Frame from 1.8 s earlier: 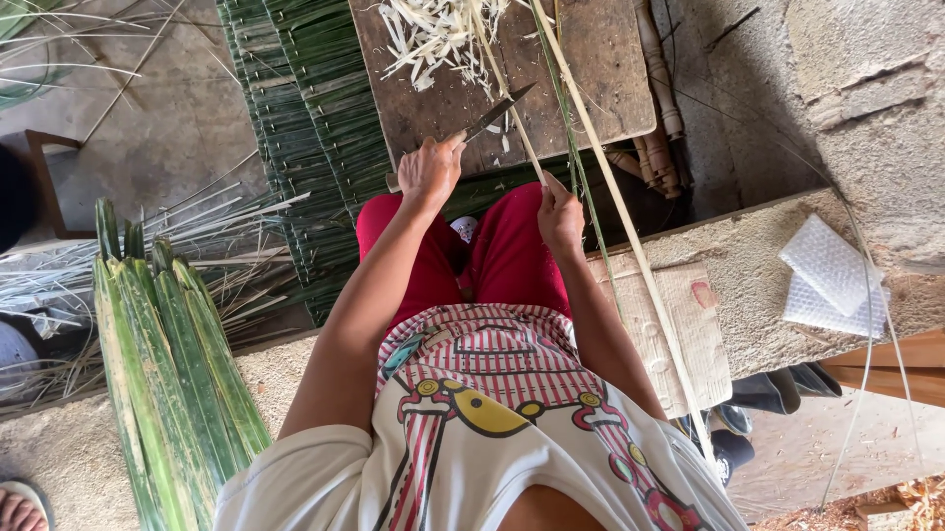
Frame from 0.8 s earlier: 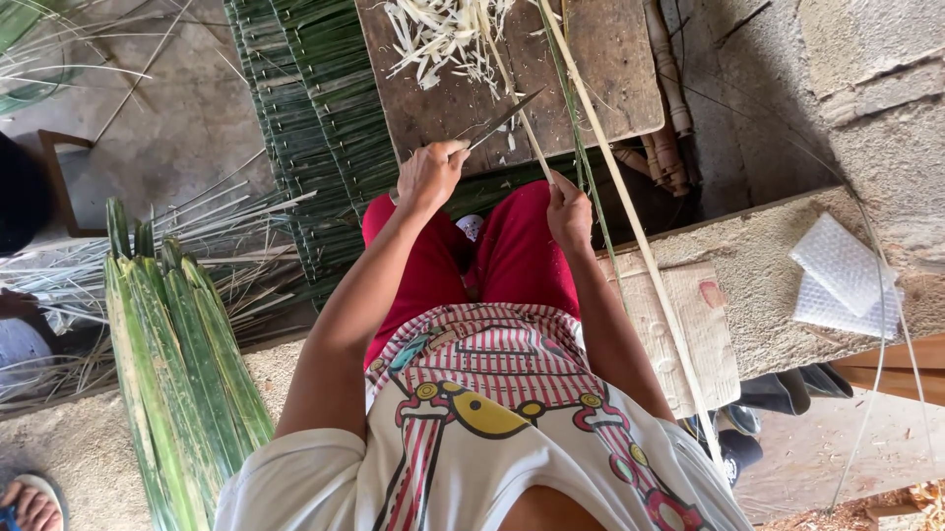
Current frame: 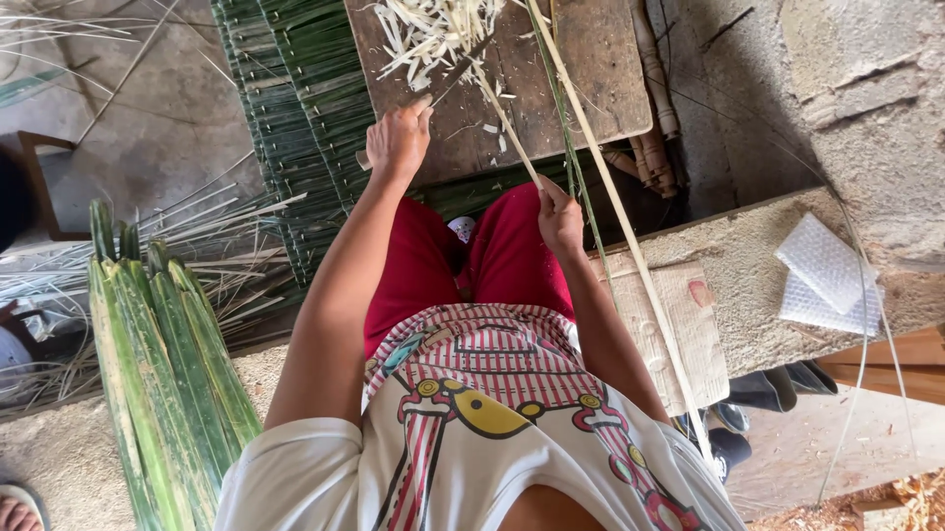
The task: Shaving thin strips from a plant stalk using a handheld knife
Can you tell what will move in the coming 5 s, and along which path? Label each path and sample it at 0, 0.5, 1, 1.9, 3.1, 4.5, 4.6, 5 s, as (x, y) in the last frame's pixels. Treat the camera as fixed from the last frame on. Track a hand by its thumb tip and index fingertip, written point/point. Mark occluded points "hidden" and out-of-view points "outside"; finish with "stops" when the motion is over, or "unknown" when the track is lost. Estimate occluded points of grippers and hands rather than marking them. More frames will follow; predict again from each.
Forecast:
knife with long dark blade: (431, 100) (459, 139) (430, 90) (435, 114) (450, 167) (461, 160) stops
left hand: (430, 111)/(430, 96) (457, 150)/(458, 148) (426, 105)/(431, 93) (433, 123)/(436, 115) (446, 177)/(451, 166) (455, 175)/(460, 162) stops

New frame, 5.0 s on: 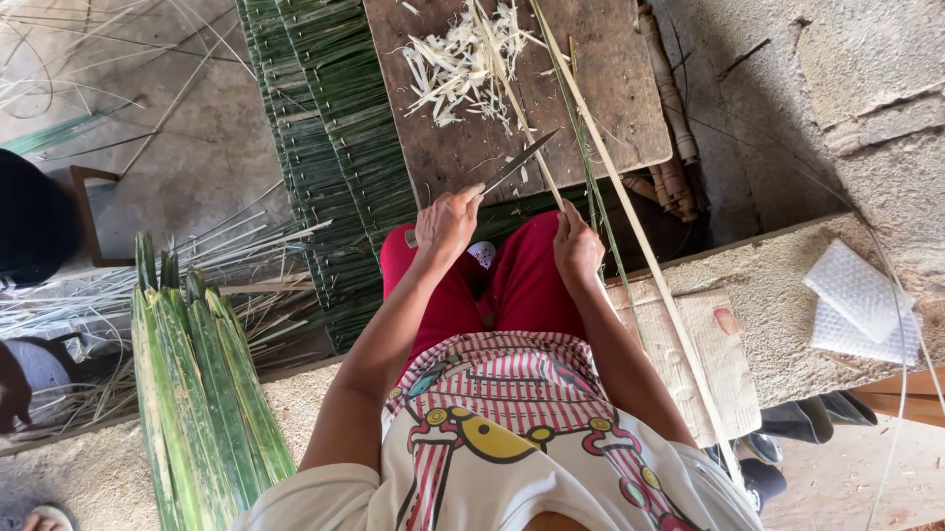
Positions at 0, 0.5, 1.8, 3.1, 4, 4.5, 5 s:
knife with long dark blade: (483, 189) (482, 196) (472, 155) (467, 139) (462, 147) (483, 173) (487, 184)
left hand: (480, 199)/(484, 190) (479, 204)/(483, 197) (471, 164)/(473, 161) (464, 148)/(468, 134) (459, 162)/(463, 154) (482, 187)/(487, 182) (485, 195)/(486, 187)

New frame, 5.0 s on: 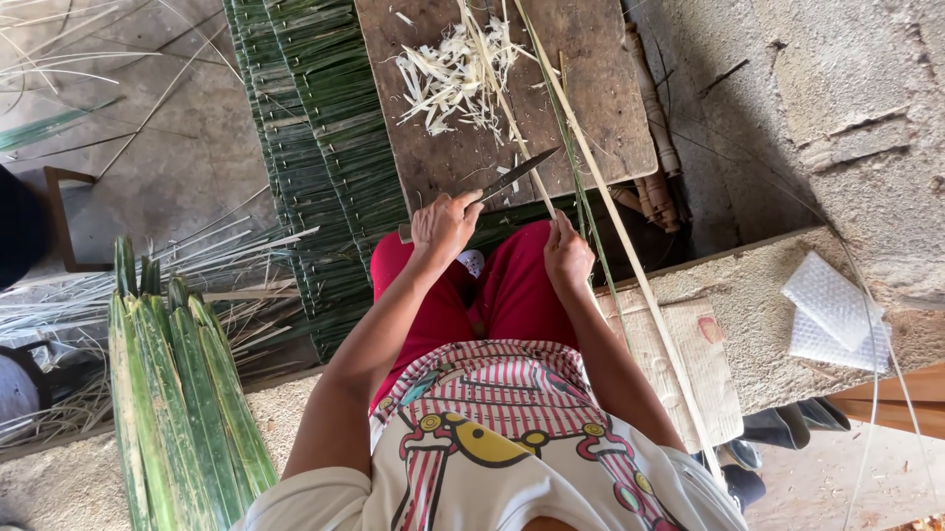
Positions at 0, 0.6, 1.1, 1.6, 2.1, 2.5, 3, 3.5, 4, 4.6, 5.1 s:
knife with long dark blade: (481, 195) (482, 192) (474, 179) (466, 157) (449, 163) (483, 208) (485, 208) (458, 160) (482, 211) (477, 198) (472, 195)
left hand: (479, 205)/(480, 198) (477, 203)/(481, 194) (471, 188)/(475, 183) (464, 167)/(467, 159) (448, 172)/(451, 161) (476, 218)/(480, 212) (481, 218)/(482, 208) (458, 166)/(464, 160) (479, 213)/(479, 212) (474, 206)/(478, 201) (471, 202)/(475, 199)

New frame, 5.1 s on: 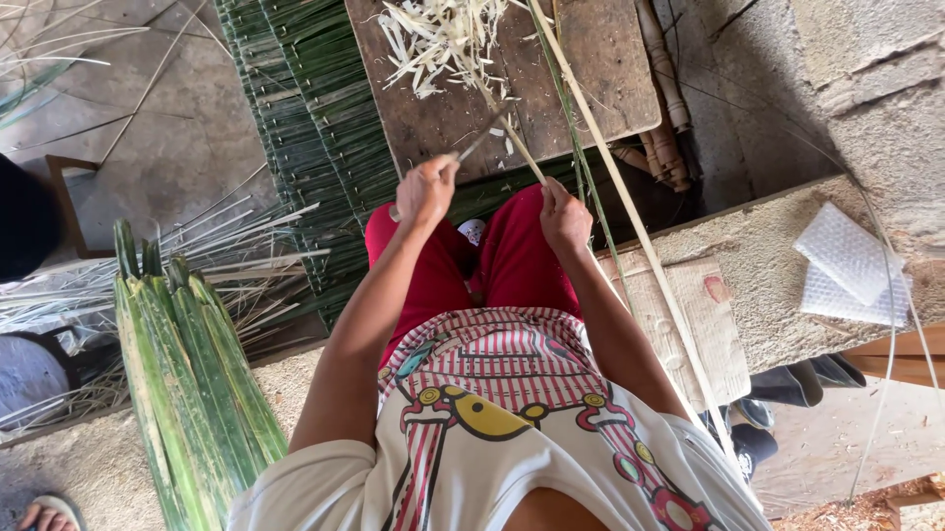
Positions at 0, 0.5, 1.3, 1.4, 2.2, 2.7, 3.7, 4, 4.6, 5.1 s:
knife with long dark blade: (458, 158) (470, 173) (456, 184) (455, 184) (463, 184) (465, 178) (461, 173) (464, 172) (465, 179) (452, 155)
left hand: (457, 165)/(462, 162) (462, 182)/(466, 176) (452, 198)/(457, 184) (451, 200)/(455, 185) (460, 191)/(464, 181) (461, 186)/(465, 179) (458, 185)/(460, 174) (456, 188)/(461, 177) (461, 190)/(465, 181) (450, 168)/(453, 159)

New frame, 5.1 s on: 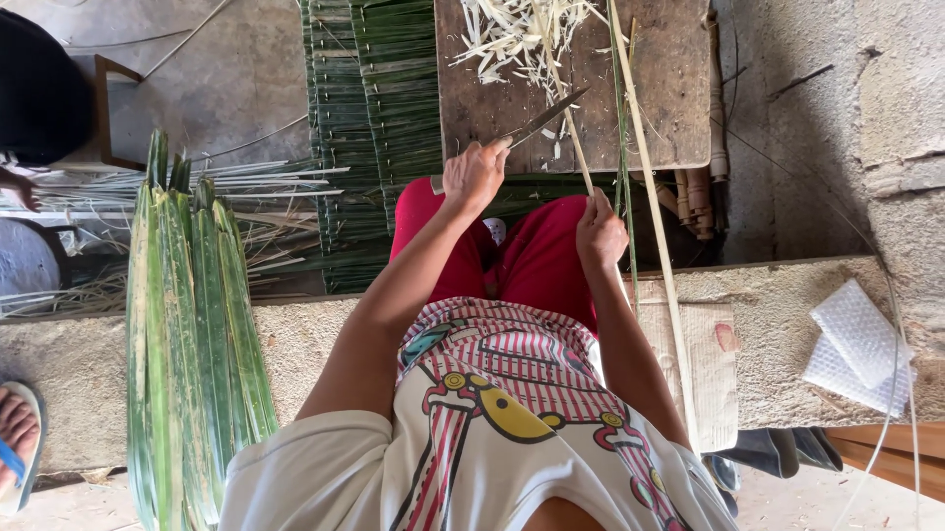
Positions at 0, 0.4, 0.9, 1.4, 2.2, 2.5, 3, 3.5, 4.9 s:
knife with long dark blade: (511, 142) (478, 148) (514, 176) (513, 165) (503, 119) (520, 146) (511, 142) (521, 155) (508, 158)
left hand: (506, 154)/(510, 146) (471, 161)/(477, 146) (508, 180)/(514, 175) (507, 170)/(511, 167) (501, 130)/(507, 121) (513, 159)/(521, 152) (505, 155)/(511, 147) (513, 166)/(518, 159) (500, 163)/(506, 159)

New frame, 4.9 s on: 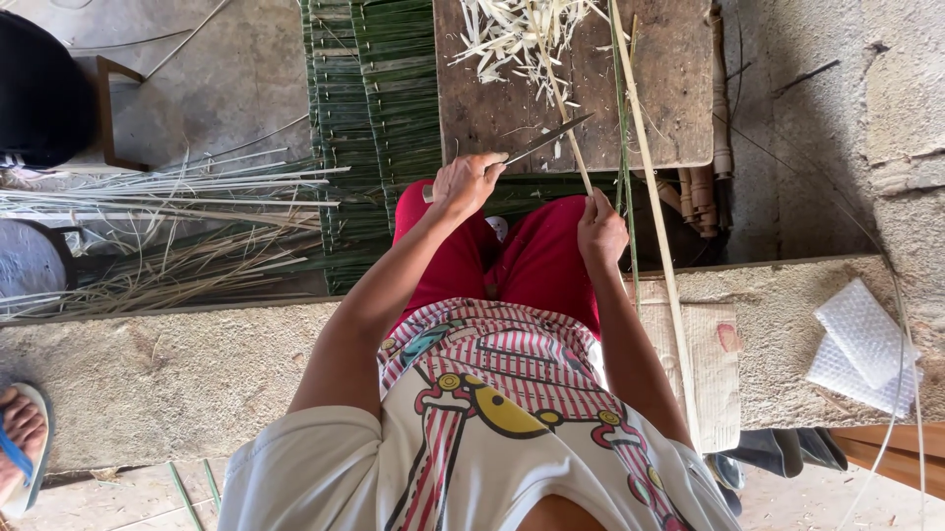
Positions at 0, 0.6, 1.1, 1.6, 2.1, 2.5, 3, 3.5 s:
knife with long dark blade: (508, 159) (514, 165) (516, 167) (513, 172) (517, 171) (518, 172) (504, 117) (515, 168)
left hand: (500, 165)/(505, 160) (506, 173)/(512, 164) (508, 176)/(513, 166) (507, 178)/(512, 170) (511, 178)/(515, 173) (514, 182)/(514, 175) (497, 128)/(500, 111) (511, 171)/(514, 172)

